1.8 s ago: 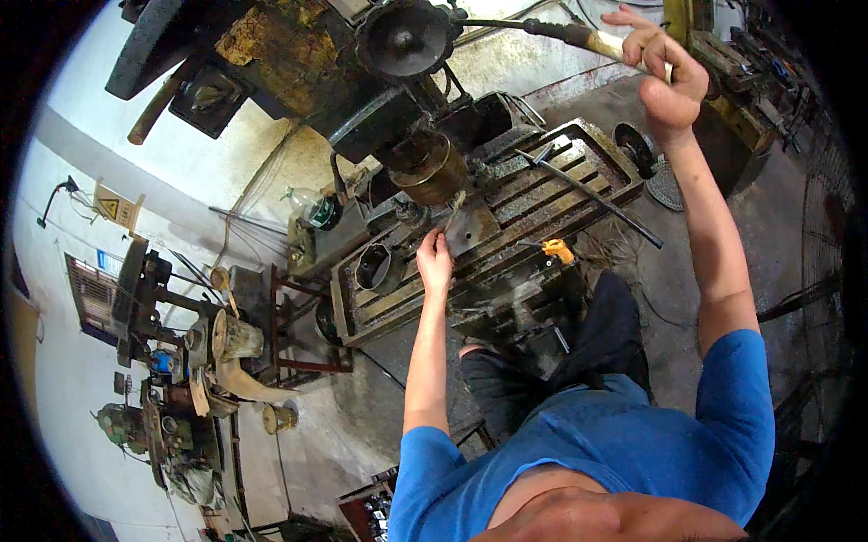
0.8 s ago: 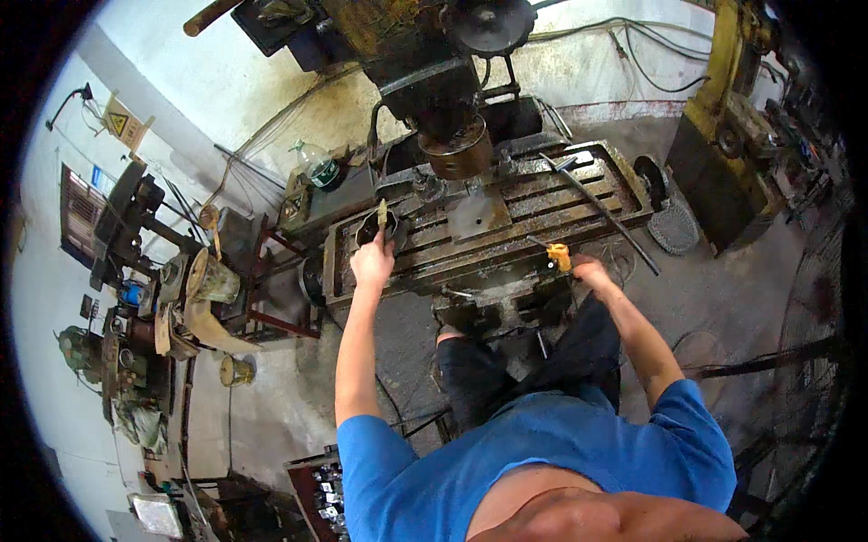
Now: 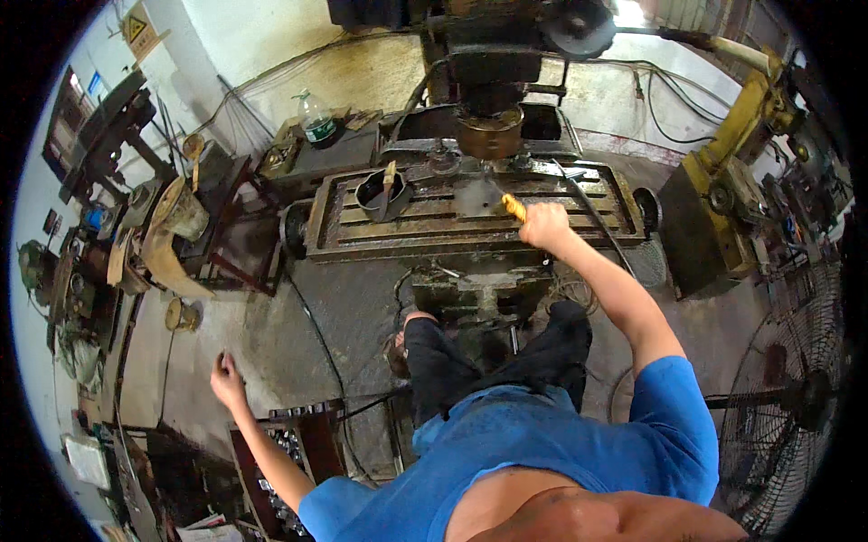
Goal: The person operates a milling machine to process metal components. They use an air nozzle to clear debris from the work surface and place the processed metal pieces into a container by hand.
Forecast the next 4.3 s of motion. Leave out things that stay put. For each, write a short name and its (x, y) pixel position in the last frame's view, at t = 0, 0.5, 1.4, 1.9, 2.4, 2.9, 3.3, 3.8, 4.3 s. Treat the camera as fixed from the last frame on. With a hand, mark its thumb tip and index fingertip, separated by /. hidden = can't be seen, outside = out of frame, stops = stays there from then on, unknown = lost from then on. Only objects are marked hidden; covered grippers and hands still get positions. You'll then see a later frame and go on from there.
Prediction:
machine feed lever with taped handle: (719, 43) (719, 43) (719, 43) (719, 43) (719, 43) (719, 43) (719, 43) (719, 43) (717, 76)
yellow air blow gun: (514, 207) (560, 221) (541, 260) (407, 342) (538, 248) (616, 216) (549, 255) stops
small square metal piece: hidden hidden hidden (302, 336) (433, 240) (489, 190) (482, 195) (482, 181) (479, 176)
left hand: (228, 356)/(220, 354) (255, 460)/(248, 454) (260, 447)/(253, 442) (299, 340)/(293, 328) (430, 252)/(428, 230) (482, 207)/(494, 197) (482, 203)/(481, 190) (484, 183)/(477, 175) (484, 182)/(468, 182)
right hand: (530, 223)/(535, 220) (576, 237)/(584, 229) (563, 284)/(559, 270) (447, 353)/(441, 337) (560, 280)/(565, 273) (601, 237)/(591, 217) (555, 268)/(559, 258) (608, 269)/(603, 251) (777, 129)/(756, 93)

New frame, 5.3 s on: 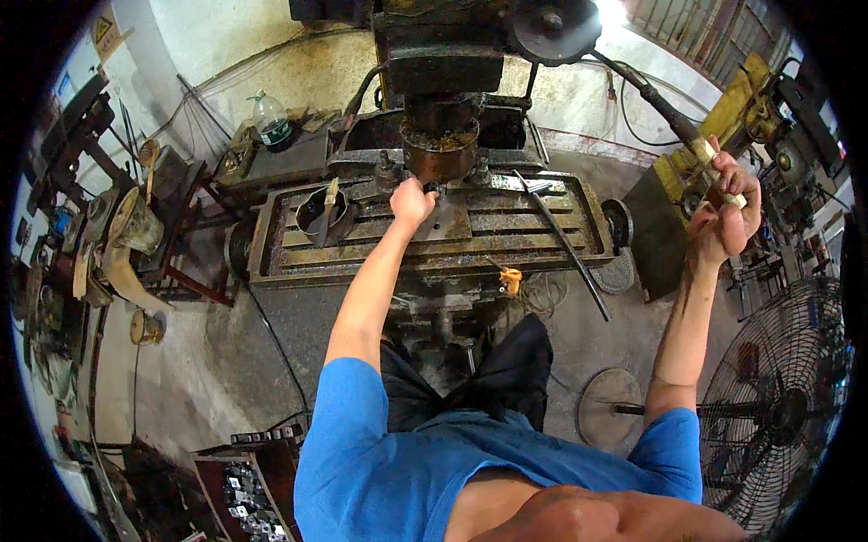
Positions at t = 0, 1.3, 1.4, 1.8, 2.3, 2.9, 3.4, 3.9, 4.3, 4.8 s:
machine feed lever with taped handle: (697, 145) (665, 166) (693, 174) (668, 164) (675, 160) (688, 160) (732, 94) (722, 58) stops
yellow air blow gun: (510, 279) (510, 279) (510, 279) (510, 279) (510, 279) (510, 279) (510, 279) (510, 279) (521, 284) (331, 368)
small square metal piece: (431, 190) (228, 370) (224, 375) hidden hidden hidden hidden hidden hidden hidden
small square metal piece: hidden hidden hidden hidden hidden (214, 372) (288, 270) (255, 321) (265, 337) (285, 347)
left hand: (438, 193)/(417, 195) (240, 367)/(237, 358) (229, 381)/(225, 371) (226, 504)/(220, 504) (241, 503)/(231, 511) (202, 378)/(206, 368) (279, 278)/(280, 266) (248, 317)/(250, 312) (252, 331)/(258, 329) (272, 341)/(277, 342)
right hand: (727, 203)/(730, 190) (686, 203)/(682, 185) (692, 202)/(686, 183) (687, 196)/(683, 178) (692, 199)/(690, 184) (713, 204)/(713, 191) (769, 111)/(766, 93) (528, 299)/(526, 291) (512, 306)/(513, 292) (374, 378)/(375, 364)

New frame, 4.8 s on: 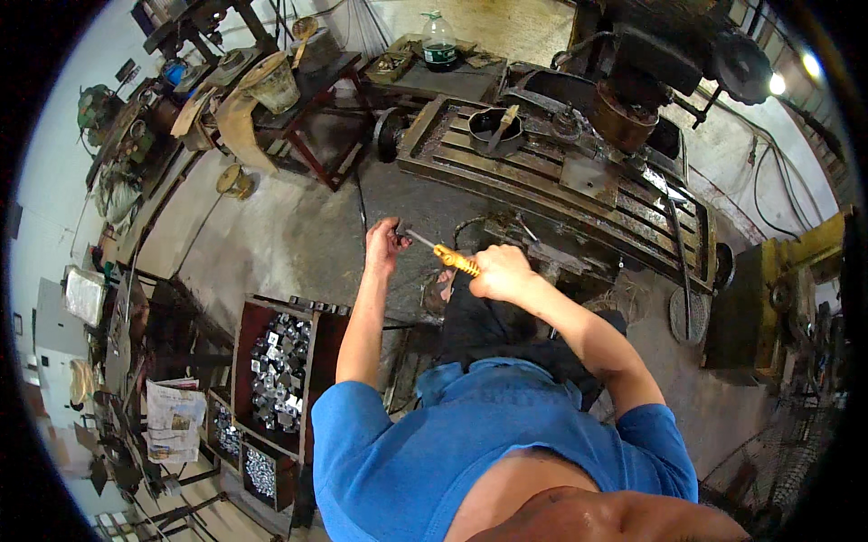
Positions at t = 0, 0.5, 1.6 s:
yellow air blow gun: (454, 259) (626, 216) (640, 246)
small square metal piece: (400, 232) (397, 236) (579, 169)
left hand: (391, 220)/(394, 223) (400, 218)/(403, 221) (578, 178)/(576, 167)
right hand: (483, 288)/(487, 277) (620, 247)/(629, 246) (628, 263)/(627, 256)

